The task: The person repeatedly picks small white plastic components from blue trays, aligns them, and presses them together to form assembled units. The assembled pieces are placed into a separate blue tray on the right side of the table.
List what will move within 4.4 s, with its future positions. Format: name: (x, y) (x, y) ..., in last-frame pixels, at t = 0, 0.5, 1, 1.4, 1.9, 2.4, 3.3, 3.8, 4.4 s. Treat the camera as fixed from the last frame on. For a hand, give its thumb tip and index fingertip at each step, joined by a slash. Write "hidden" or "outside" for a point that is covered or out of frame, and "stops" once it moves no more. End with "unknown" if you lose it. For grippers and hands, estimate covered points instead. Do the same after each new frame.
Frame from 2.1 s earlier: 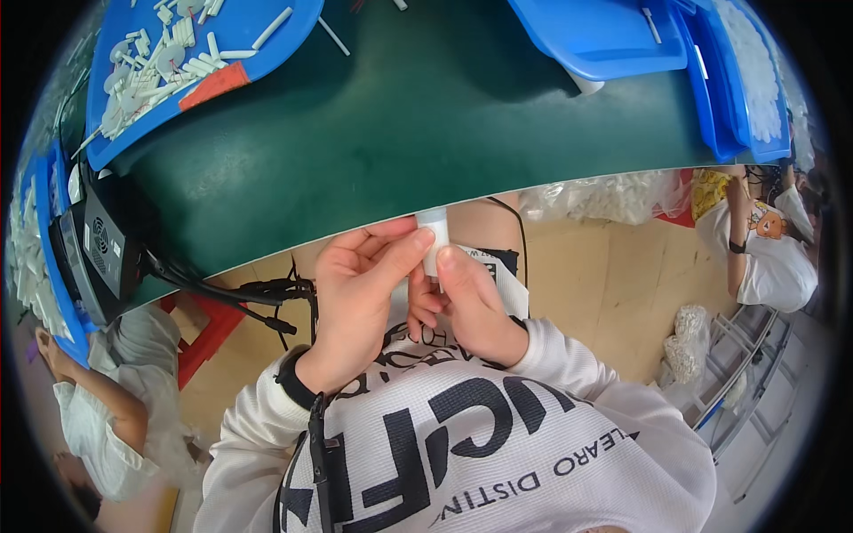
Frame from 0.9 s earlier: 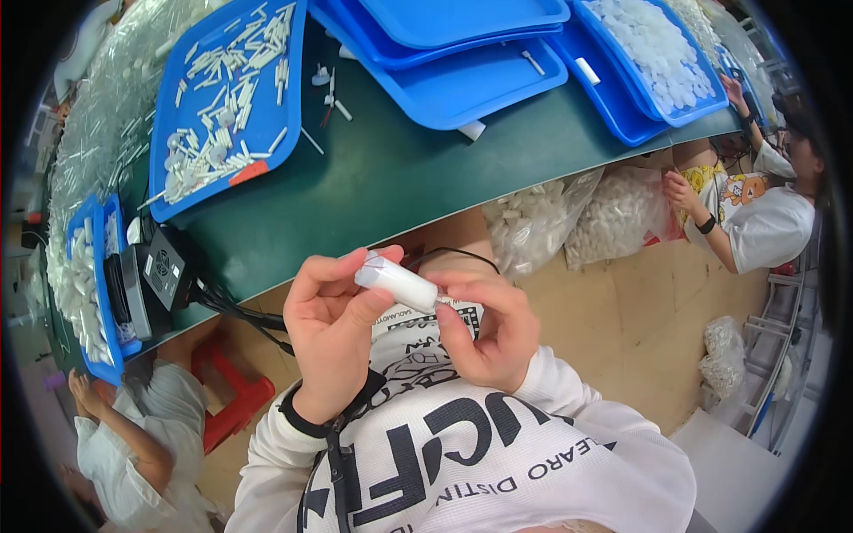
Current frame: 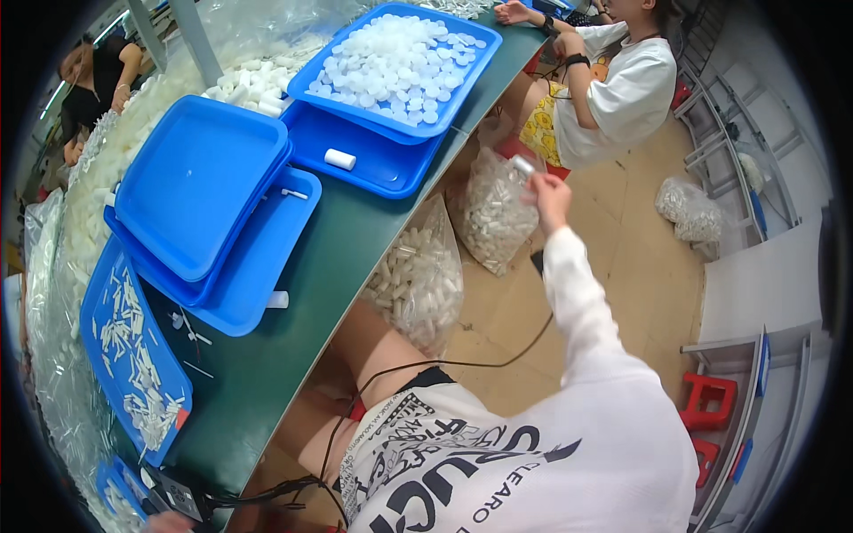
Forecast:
thin rod with grey round cap: hidden hidden hidden (67, 352) (82, 304) (93, 242) (112, 176) (101, 203) (66, 245)
left hand: outside/(162, 526) (83, 357)/(88, 349) (158, 369)/(145, 358) (77, 358)/(45, 322) (103, 386)/(96, 376) (98, 399)/(93, 388) (165, 292)/(158, 292) (180, 301)/(170, 301) (72, 332)/(50, 316)
right hand: (531, 177)/(528, 177) (461, 229)/(465, 241) (191, 374)/(193, 346) (103, 377)/(93, 344) (96, 302)/(97, 282) (112, 223)/(96, 212) (130, 171)/(126, 156) (118, 194)/(119, 176) (69, 250)/(72, 223)

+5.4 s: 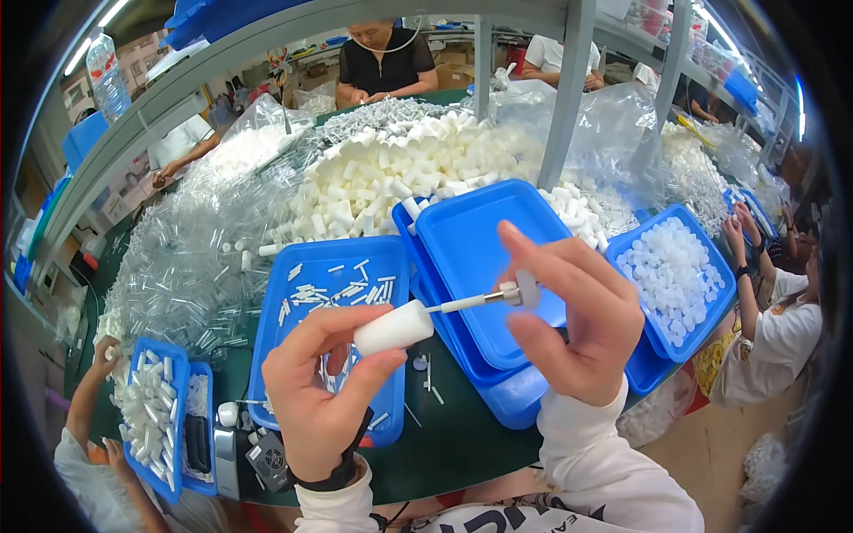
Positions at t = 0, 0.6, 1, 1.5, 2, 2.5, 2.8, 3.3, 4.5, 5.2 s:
thin rod with grey round cap: (482, 298) (485, 289) (518, 301) (487, 313) (489, 305) (444, 310) (461, 319) (428, 308) (429, 301) (436, 293)
white foam cylinder: (393, 329) (417, 342) (395, 330) (399, 346) (391, 342) (394, 337) (406, 346) (377, 329) (386, 316) (405, 315)
left hand: (397, 349)/(378, 315) (414, 358)/(405, 321) (391, 346)/(380, 318) (391, 354)/(386, 328) (374, 346)/(381, 325) (411, 357)/(363, 315) (424, 371)/(374, 326) (389, 346)/(343, 308) (387, 333)/(359, 300) (408, 334)/(384, 298)
right hand: (520, 303)/(510, 228) (496, 317)/(529, 267) (522, 306)/(565, 267) (509, 301)/(537, 262) (503, 300)/(541, 262) (452, 329)/(467, 288) (461, 341)/(481, 305) (454, 344)/(453, 270) (464, 329)/(471, 234) (437, 320)/(433, 277)

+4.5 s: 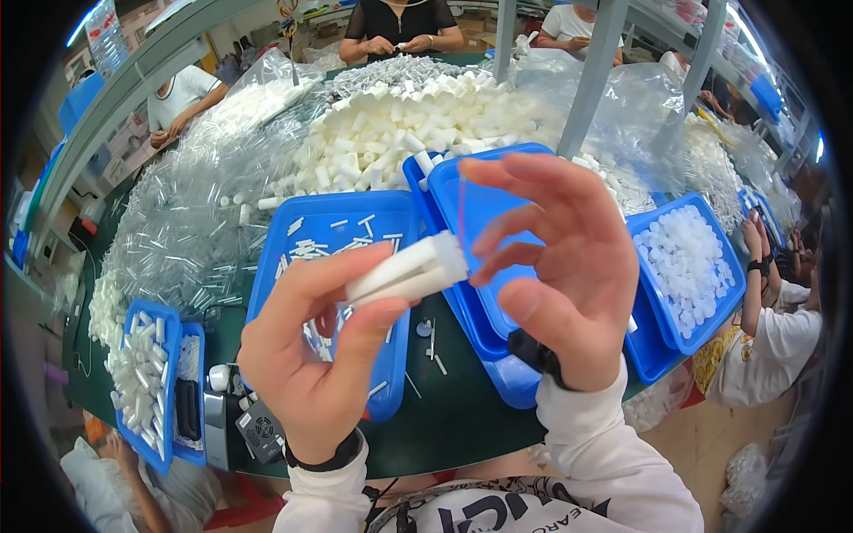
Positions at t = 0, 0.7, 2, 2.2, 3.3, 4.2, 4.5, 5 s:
thin rod with grey round cap: (450, 257) (459, 249) (539, 275) (536, 282) (461, 283) (441, 261) (459, 257) (453, 314)
white foam cylinder: (397, 273) (420, 273) (480, 278) (481, 284) (414, 293) (402, 287) (422, 289) (422, 341)
clear plastic tube: hidden hidden (403, 285) (399, 293) (408, 294) (399, 290) (420, 292) (419, 343)
left hand: (397, 294)/(366, 252) (422, 296)/(395, 251) (402, 297)/(391, 246) (423, 326)/(404, 263) (415, 306)/(398, 264) (420, 298)/(402, 252) (436, 309)/(409, 254) (434, 365)/(407, 297)
right hand: (496, 294)/(508, 181) (459, 281)/(457, 229) (491, 310)/(501, 246) (498, 303)/(494, 260) (470, 294)/(459, 250) (459, 294)/(444, 246) (472, 287)/(482, 227) (453, 348)/(467, 302)

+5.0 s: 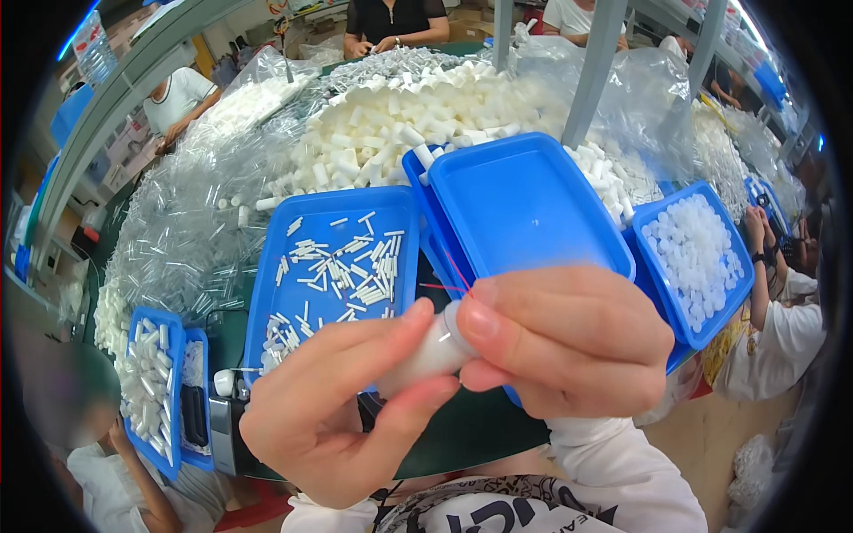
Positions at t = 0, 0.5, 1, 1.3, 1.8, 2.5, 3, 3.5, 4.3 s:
thin rod with grey round cap: (457, 324) (543, 445) (459, 476) (457, 462) (461, 465) (463, 464) (463, 468) (458, 458) (545, 490)
white foam cylinder: (424, 353) (522, 472) (465, 490) (462, 473) (469, 475) (469, 474) (467, 478) (458, 475) (518, 500)
clear plastic tube: (421, 356) (520, 474) (465, 490) (462, 473) (469, 475) (469, 474) (467, 478) (459, 477) (513, 501)
left hand: (438, 375)/(407, 307) (508, 497)/(487, 454) (459, 488)/(465, 483) (449, 471)/(467, 460) (457, 473)/(477, 462) (456, 474)/(474, 466) (456, 472)/(473, 469) (453, 464)/(464, 466) (507, 507)/(510, 492)
right hand: (457, 361)/(471, 314) (563, 464)/(568, 396) (464, 498)/(449, 501) (461, 477)/(454, 495) (464, 479)/(461, 494) (464, 483)/(458, 496) (463, 483)/(460, 501) (466, 465)/(452, 493) (536, 499)/(546, 476)

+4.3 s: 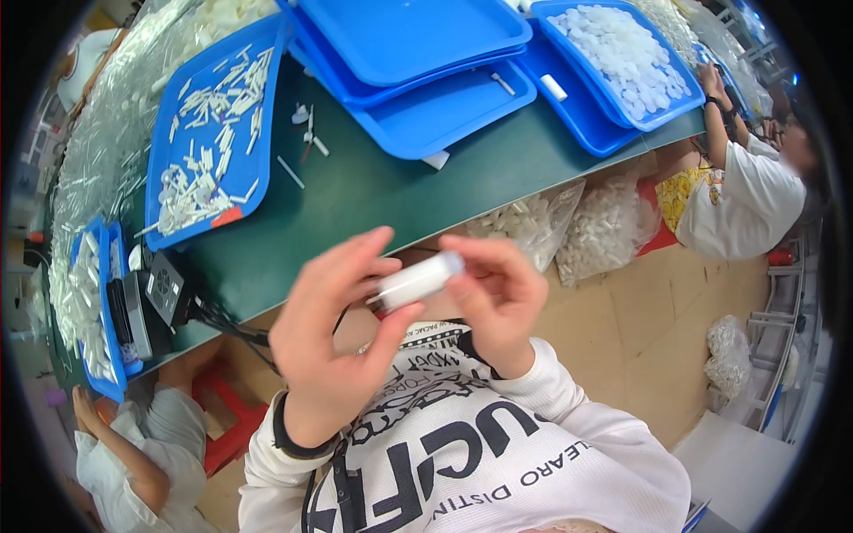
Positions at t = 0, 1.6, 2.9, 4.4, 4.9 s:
thin rod with grey round cap: hidden hidden (231, 42) (197, 132) (234, 148)
white foam cylinder: hidden hidden hidden (284, 80) (308, 110)
left hand: (406, 301)/(388, 258) (202, 178)/(195, 156) (225, 52)/(226, 33) (181, 156)/(162, 124) (224, 174)/(192, 158)
right hand: (445, 284)/(449, 241) (596, 244)/(592, 249) (230, 43)/(250, 31) (302, 102)/(284, 62) (327, 129)/(315, 90)

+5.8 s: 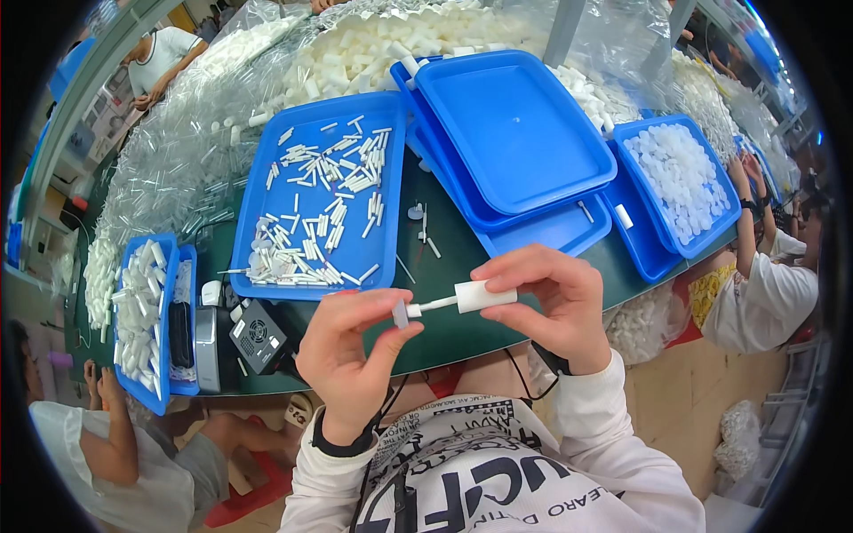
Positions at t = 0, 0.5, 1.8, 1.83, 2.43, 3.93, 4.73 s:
thin rod with grey round cap: (420, 309) (398, 331) (245, 364) (244, 362) (222, 339) (368, 399) (383, 381)
white foam cylinder: (485, 294) (433, 323) (261, 359) (260, 357) (235, 325) (401, 391) (413, 374)
clear plastic tube: hidden hidden hidden hidden (234, 287) (406, 390) (417, 373)
left hand: (414, 324)/(390, 296) (408, 343)/(389, 326) (270, 371)/(242, 361) (267, 369)/(240, 357) (240, 337)/(221, 327) (375, 401)/(356, 382) (371, 381)/(370, 389)
right hand: (493, 314)/(490, 283) (439, 330)/(430, 310) (234, 212)/(235, 206) (235, 211)/(235, 204) (247, 292)/(236, 277) (401, 397)/(383, 386) (412, 384)/(396, 364)

